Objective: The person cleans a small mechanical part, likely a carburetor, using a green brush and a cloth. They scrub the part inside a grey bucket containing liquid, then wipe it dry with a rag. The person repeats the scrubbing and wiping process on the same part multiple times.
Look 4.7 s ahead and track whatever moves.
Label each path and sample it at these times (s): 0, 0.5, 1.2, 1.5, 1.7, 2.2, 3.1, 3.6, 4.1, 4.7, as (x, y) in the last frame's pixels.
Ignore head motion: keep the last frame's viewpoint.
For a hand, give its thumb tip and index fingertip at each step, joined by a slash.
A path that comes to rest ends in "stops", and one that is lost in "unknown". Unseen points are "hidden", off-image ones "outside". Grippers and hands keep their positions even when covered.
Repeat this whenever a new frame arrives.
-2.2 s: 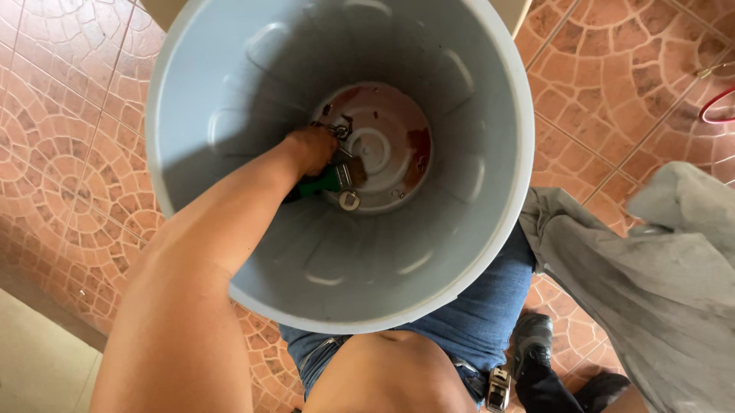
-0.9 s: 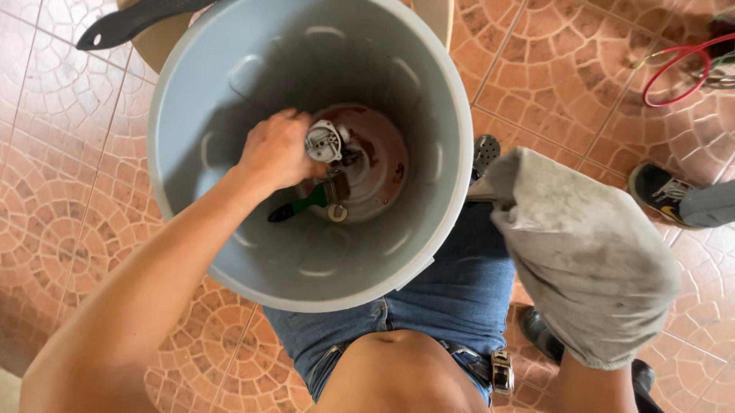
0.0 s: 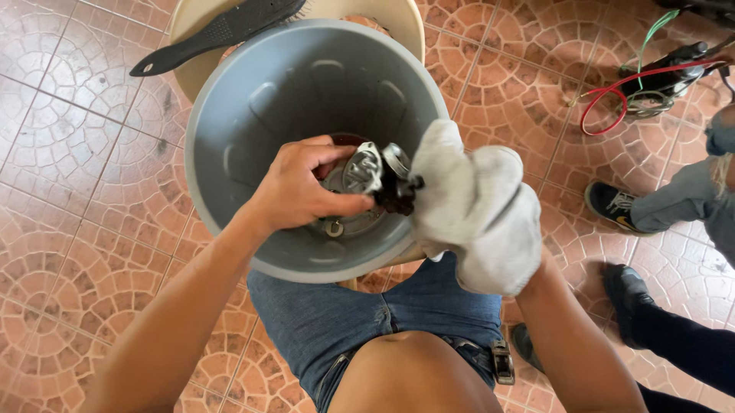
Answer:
metal carburetor: (377, 177) (395, 191) (315, 166) (305, 162) (299, 156) (320, 170) (344, 180) (364, 191) (371, 169) (370, 155)
grey cloth rag: (480, 212) (457, 195) (528, 198) (476, 259) (432, 250) (417, 263) stops
green-handled paintbrush: (312, 213) (312, 213) (312, 213) (312, 213) (312, 213) (312, 213) (312, 213) (312, 213) (312, 213) (306, 199)
left hand: (362, 205)/(358, 156) (383, 230)/(386, 159) (295, 165)/(299, 185) (277, 160)/(314, 157) (267, 155)/(321, 145) (295, 170)/(312, 168) (328, 195)/(340, 169) (350, 228)/(349, 159) (314, 206)/(296, 123) (289, 208)/(291, 196)
right hand: (476, 207)/(463, 184) (464, 196)/(452, 173) (494, 239)/(488, 212) (440, 270)/(439, 250) (420, 259)/(420, 243) (451, 234)/(450, 225) (419, 231)/(422, 186) (365, 227)/(364, 145) (365, 199)/(379, 135) (366, 187)/(377, 127)

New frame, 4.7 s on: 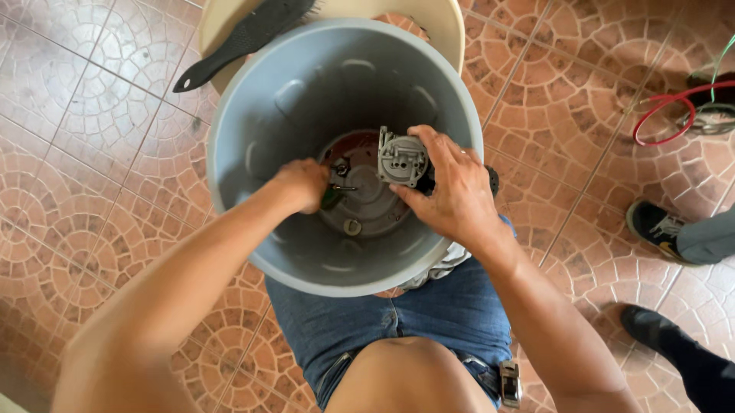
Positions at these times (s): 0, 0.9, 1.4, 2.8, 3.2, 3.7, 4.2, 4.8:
metal carburetor: (403, 159) (394, 153) (414, 144) (406, 128) (408, 134) (407, 135) (409, 118) (404, 129)
green-handled paintbrush: (331, 193) (282, 178) (318, 146) (324, 162) (322, 161) (322, 152) (280, 144) (296, 128)
grey plastic bucket: (346, 155) (367, 148) (373, 142) (385, 135) (390, 137) (395, 139) (398, 131) (391, 130)
left hand: (313, 200)/(315, 188) (351, 157)/(347, 145) (355, 146)/(354, 137) (361, 147)/(364, 134) (358, 145)/(362, 131) (356, 132)/(358, 121) (333, 121)/(332, 114) (346, 90)/(342, 101)
right hand: (395, 192)/(413, 131) (400, 179)/(392, 127) (424, 169)/(424, 129) (418, 152)/(409, 107) (420, 161)/(407, 116) (420, 159)/(408, 110) (406, 139)/(413, 101) (387, 118)/(408, 122)

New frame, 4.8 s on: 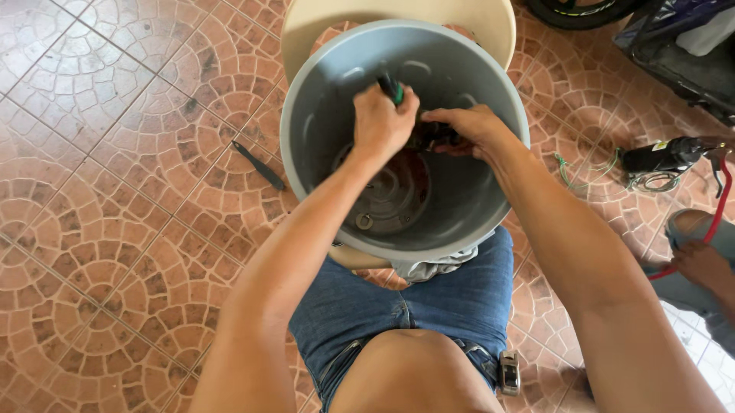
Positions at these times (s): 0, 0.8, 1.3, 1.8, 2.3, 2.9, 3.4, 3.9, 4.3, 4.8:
metal carburetor: (436, 135) (444, 135) (443, 134) (439, 136) (446, 135) (446, 114) (440, 111) (441, 117) stops
green-handled paintbrush: (396, 95) (396, 135) (395, 89) (406, 113) (395, 102) (383, 108) (408, 116) (417, 115) (404, 120) (371, 111)
grey plastic bucket: (404, 140) (374, 156) (404, 144) (415, 137) (409, 144) (376, 155) (419, 136) (410, 134) (411, 140) (400, 146)
left hand: (409, 84)/(400, 94) (402, 146)/(394, 127) (407, 95)/(399, 93) (405, 117)/(411, 106) (401, 112)/(402, 103) (387, 122)/(371, 113) (417, 115)/(411, 112) (421, 119)/(418, 112) (409, 123)/(407, 115) (366, 128)/(356, 121)
right hand: (426, 121)/(439, 131) (436, 148)/(454, 114) (442, 130)/(453, 121) (439, 138)/(454, 118) (443, 150)/(468, 109) (443, 122)/(478, 103) (448, 101)/(446, 104) (448, 105)/(435, 109) (450, 107)/(444, 112) (451, 136)/(460, 100)

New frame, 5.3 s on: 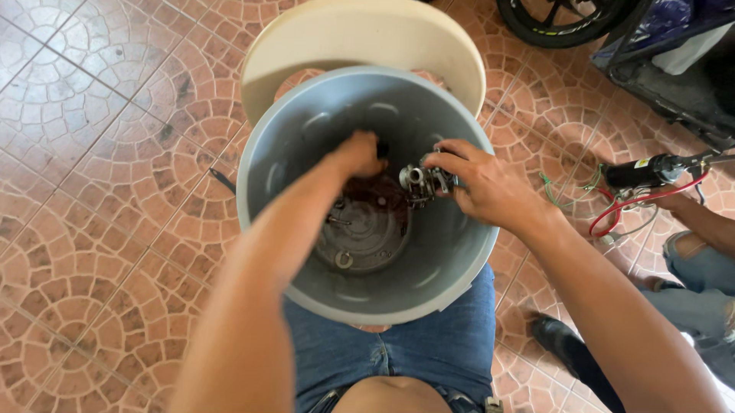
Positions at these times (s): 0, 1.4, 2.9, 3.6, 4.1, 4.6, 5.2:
green-handled paintbrush: (381, 150) (376, 178) (354, 161) (372, 142) (359, 137) (384, 180) (359, 151)
grey plastic bucket: (367, 194) (380, 178) (395, 176) (397, 171) (396, 174) (364, 188) (390, 175)
left hand: (385, 165)/(373, 149) (369, 189)/(380, 175) (354, 168)/(358, 156) (373, 143)/(368, 133) (363, 132)/(345, 119) (384, 191)/(386, 174) (351, 157)/(361, 142)
right hand: (452, 189)/(428, 161) (442, 189)/(418, 167) (448, 180)/(422, 158) (441, 173)/(417, 153) (446, 172)/(423, 152) (460, 185)/(446, 172) (454, 187)/(425, 156)

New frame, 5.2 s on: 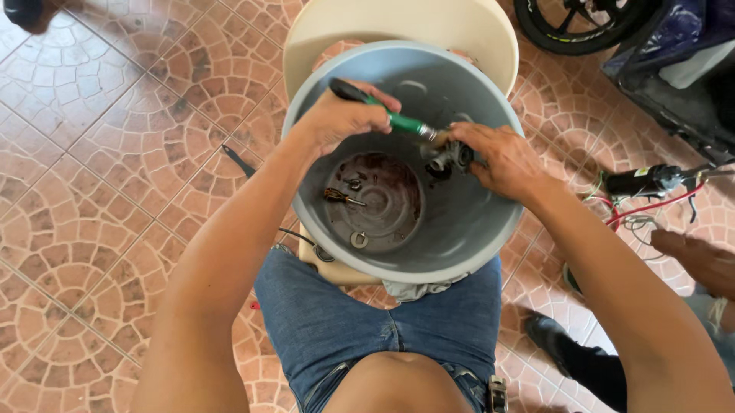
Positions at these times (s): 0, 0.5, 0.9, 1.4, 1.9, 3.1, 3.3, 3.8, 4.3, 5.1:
metal carburetor: (448, 156) (446, 165) (445, 162) (450, 167) (451, 167) (447, 161) (450, 161) (442, 140) (464, 150) (446, 126)
green-handled paintbrush: (393, 118) (389, 117) (395, 117) (399, 117) (406, 139) (376, 107) (379, 122) (373, 104) (402, 128) (408, 139)
grey plastic bucket: (404, 162) (414, 160) (420, 159) (412, 168) (396, 170) (417, 155) (418, 157) (414, 152) (393, 162) (416, 157)
left hand: (385, 122)/(396, 110) (378, 122)/(390, 110) (387, 120)/(398, 110) (390, 127)/(399, 115) (404, 152)/(403, 135) (369, 102)/(368, 94) (376, 117)/(375, 113) (375, 94)/(373, 95) (415, 131)/(396, 124) (406, 148)/(405, 138)
right hand: (474, 168)/(451, 133) (477, 169)/(446, 147) (476, 174)/(451, 142) (486, 176)/(459, 147) (486, 173)/(456, 150) (481, 162)/(460, 148) (481, 164)/(458, 143) (442, 154)/(468, 128) (449, 165)/(477, 141) (439, 154)/(470, 128)

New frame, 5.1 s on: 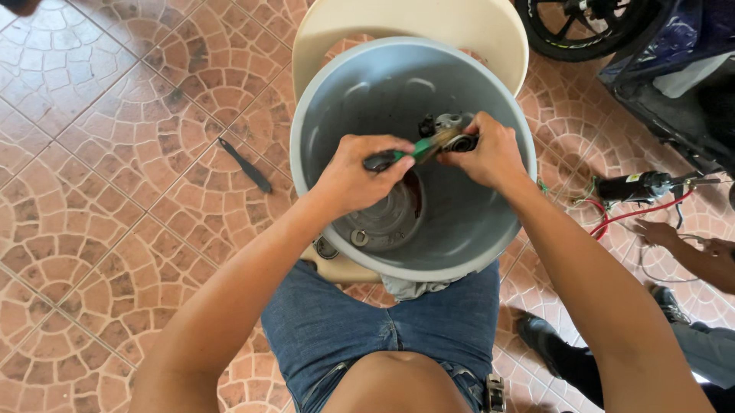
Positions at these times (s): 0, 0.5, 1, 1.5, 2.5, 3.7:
metal carburetor: (449, 133) (449, 142) (452, 137) (451, 143) (461, 157) (442, 142)
green-handled paintbrush: (416, 149) (412, 152) (428, 138) (403, 137) (402, 139) (420, 148)
grey plastic bucket: (413, 159) (410, 158) (410, 159) (412, 164) (380, 167) (404, 161)
left hand: (413, 158)/(412, 147) (413, 157)/(413, 146) (424, 145)/(423, 137) (405, 140)/(403, 134) (406, 152)/(402, 134) (422, 150)/(422, 145)
right hand: (440, 161)/(472, 136) (445, 169)/(471, 142) (439, 164)/(468, 147) (442, 162)/(471, 144) (457, 176)/(472, 133) (442, 164)/(450, 121)

